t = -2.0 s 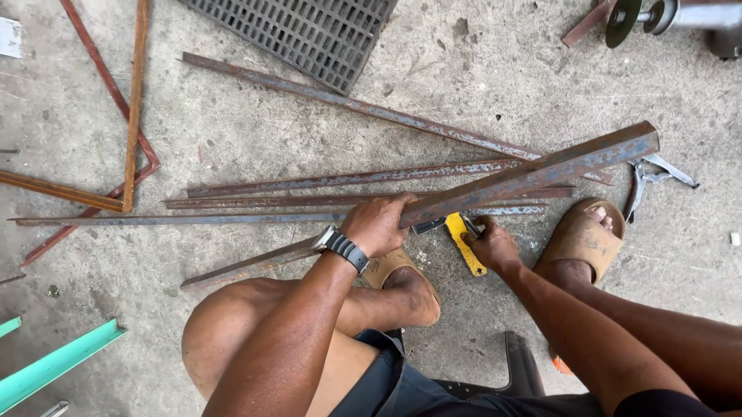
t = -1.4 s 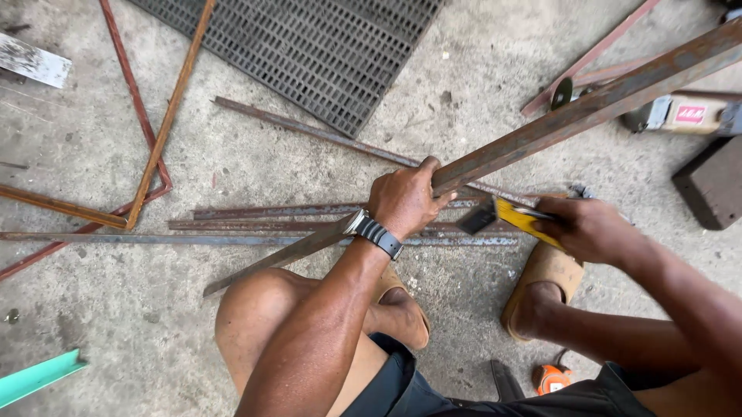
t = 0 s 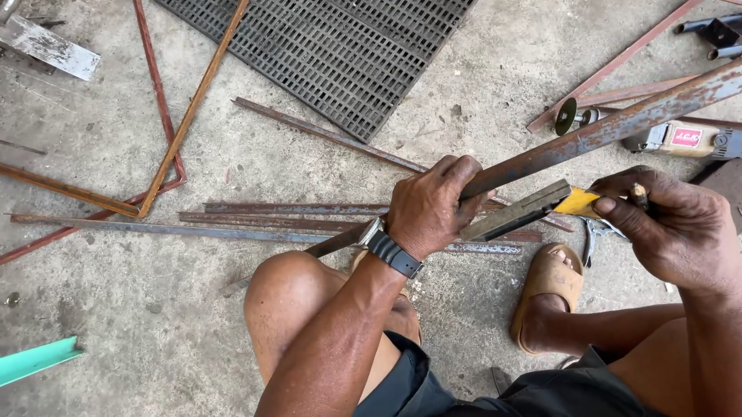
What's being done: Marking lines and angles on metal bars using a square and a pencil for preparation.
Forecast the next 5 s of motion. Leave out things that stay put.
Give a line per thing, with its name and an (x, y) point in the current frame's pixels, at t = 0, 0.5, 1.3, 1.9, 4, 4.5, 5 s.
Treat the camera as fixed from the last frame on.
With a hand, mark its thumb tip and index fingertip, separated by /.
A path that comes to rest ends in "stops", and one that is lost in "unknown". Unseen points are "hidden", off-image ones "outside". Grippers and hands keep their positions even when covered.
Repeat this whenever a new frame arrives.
long rusty angle iron bar: (482, 182) (477, 188) (502, 180) (509, 186) (471, 206) (469, 206) (486, 212)
try square with yellow blade: (556, 200) (563, 191) (550, 183) (556, 193) (563, 203) (560, 205) (575, 214)
black pencil: (639, 196) (641, 190) (630, 195) (630, 214) hidden hidden (492, 78)
left hand: (492, 193)/(473, 171) (484, 220)/(491, 170) (502, 216)/(503, 178) (479, 219)/(505, 189) (500, 225)/(500, 213) (504, 228)/(503, 219) (516, 233)/(507, 228)
right hand: (599, 203)/(597, 197) (600, 193)/(602, 190) (585, 189)/(597, 200) (592, 198)/(599, 199) unknown

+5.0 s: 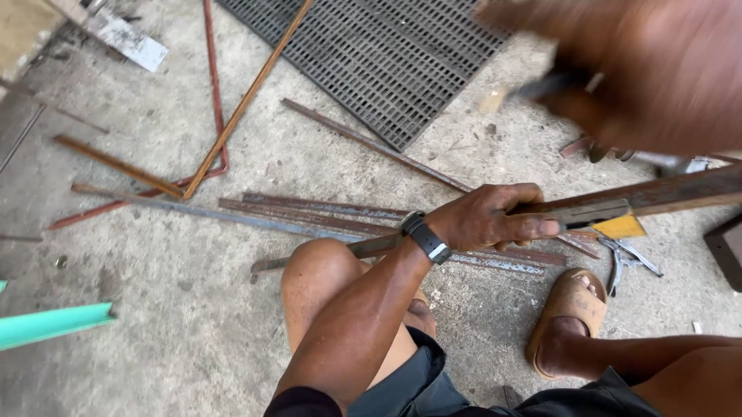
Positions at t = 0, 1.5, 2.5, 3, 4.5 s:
long rusty angle iron bar: (522, 212) (542, 192) (539, 203) (544, 208) (537, 209)
try square with yellow blade: (607, 219) (589, 205) (597, 215) (597, 224) (599, 224)
black pencil: (545, 86) (675, 250) (674, 246) (659, 244) (666, 234)
left hand: (551, 230)/(539, 230) (530, 214)/(529, 209) (537, 225)/(536, 221) (545, 232)/(535, 230) (551, 240)/(518, 226)
right hand: (534, 107)/(489, 16) (628, 233)/(636, 213) (631, 226)/(636, 214) (618, 228)/(618, 219) (624, 219)/(630, 215)

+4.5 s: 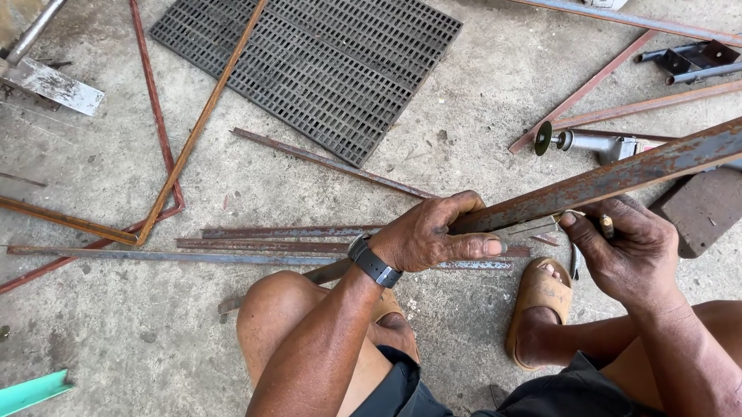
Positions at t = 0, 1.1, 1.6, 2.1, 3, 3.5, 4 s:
long rusty angle iron bar: (481, 220) (481, 224) (481, 227) (479, 222) (468, 221) (466, 225) (464, 231)
try square with yellow blade: (543, 225) (547, 228) (549, 231) (541, 225) (528, 232) (529, 229) (512, 246)
black pencil: (605, 225) (607, 234) (624, 234) (641, 238) (596, 246) (597, 234) (586, 241)
left hand: (497, 250)/(467, 237) (498, 253)/(472, 240) (501, 256)/(473, 243) (493, 249)/(472, 241) (481, 262)/(472, 238) (491, 275)/(464, 219) (493, 282)/(469, 226)
right hand: (567, 215)/(572, 210) (571, 218)/(577, 210) (585, 215)/(595, 212) (600, 217)/(611, 209) (555, 224)/(557, 216) (565, 216)/(567, 219) (546, 227)/(553, 230)

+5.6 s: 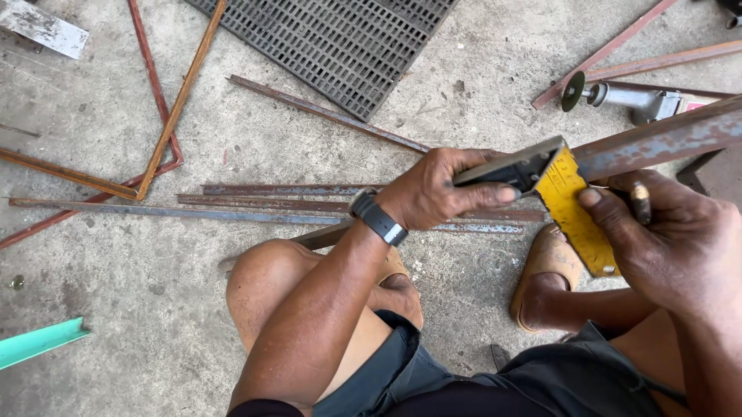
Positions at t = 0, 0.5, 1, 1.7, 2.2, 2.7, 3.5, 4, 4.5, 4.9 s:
long rusty angle iron bar: (504, 189) (512, 203) (506, 213) (495, 213) (492, 210) (495, 211) (494, 210) (493, 217) stops
try square with yellow blade: (559, 185) (569, 206) (561, 202) (569, 204) (570, 202) (575, 206) (578, 205) (583, 212) stops
black pencil: (641, 204) (668, 219) (669, 230) (675, 236) (661, 232) (673, 243) (682, 241) (688, 250) stops
left hand: (508, 196)/(523, 179) (514, 202)/(521, 196) (503, 218)/(500, 166) (503, 205)/(513, 173) (530, 226)/(520, 179) (505, 207)/(510, 175) (524, 216)/(514, 175) (519, 208)/(513, 184) (519, 209)/(516, 181) (512, 202)/(517, 180)
right hand: (593, 190)/(591, 183) (591, 214)/(598, 200) (590, 213)/(604, 223) (606, 220)/(606, 220) (604, 214)/(601, 228) (612, 217)/(612, 226) (614, 220)/(618, 221) (627, 227)/(638, 236) (628, 226)/(632, 231) (629, 228)/(631, 223)

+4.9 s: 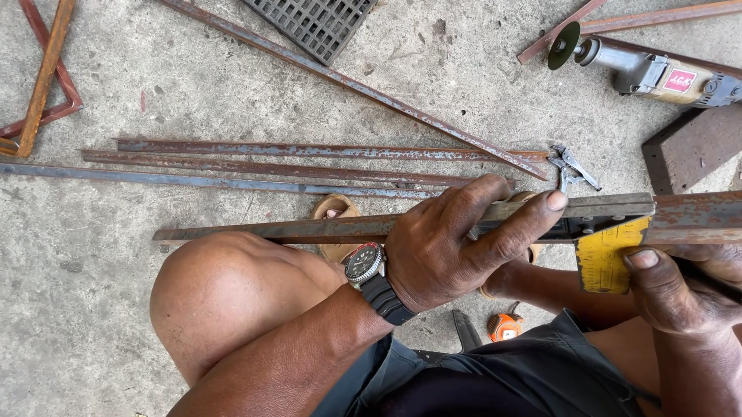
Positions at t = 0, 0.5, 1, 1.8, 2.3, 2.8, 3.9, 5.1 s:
long rusty angle iron bar: (493, 224) (496, 225) (499, 225) (498, 207) (495, 207) (493, 207) (495, 199) (495, 215)
try square with yellow blade: (606, 232) (611, 241) (614, 245) (601, 197) (603, 197) (603, 196) (597, 191) (608, 211)
black pencil: (707, 279) (710, 283) (707, 284) (704, 250) (706, 251) (709, 252) (711, 228) (693, 321)
left hand: (527, 220)/(552, 207) (548, 225)/(556, 221) (533, 217)/(560, 225) (542, 213)/(551, 170) (517, 199)/(553, 172) (514, 199)/(554, 172) (510, 193)/(544, 174) (514, 189)/(556, 189)
right hand: (641, 243)/(643, 235) (641, 245)/(648, 234) (647, 248)/(650, 237) (634, 217)/(635, 230) (635, 216)/(637, 222) (640, 218)/(650, 234) (716, 242)/(686, 209) (667, 295)/(689, 271)

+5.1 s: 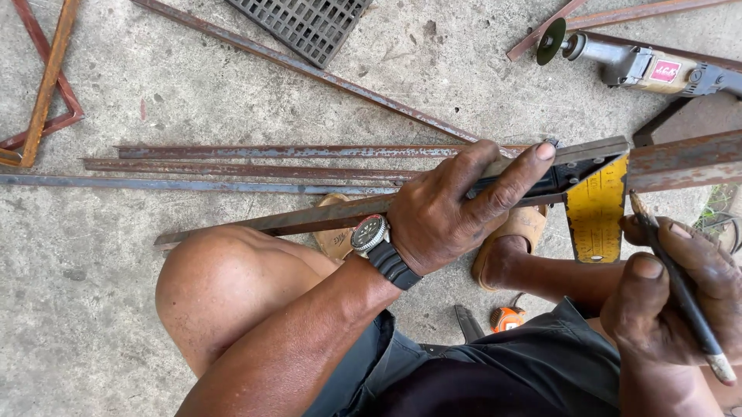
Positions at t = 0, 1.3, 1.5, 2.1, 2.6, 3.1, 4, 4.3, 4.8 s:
black pencil: (681, 286) (645, 272) (643, 273) (650, 270) (661, 282) (660, 272) (675, 266) (667, 274) (677, 265)
right hand: (655, 263)/(675, 239) (629, 243)/(650, 234) (628, 246)/(647, 238) (633, 244)/(648, 228) (639, 251)/(652, 235) (637, 240)/(652, 225) (649, 231)/(662, 219) (641, 235)/(656, 221) (657, 247)/(672, 225)

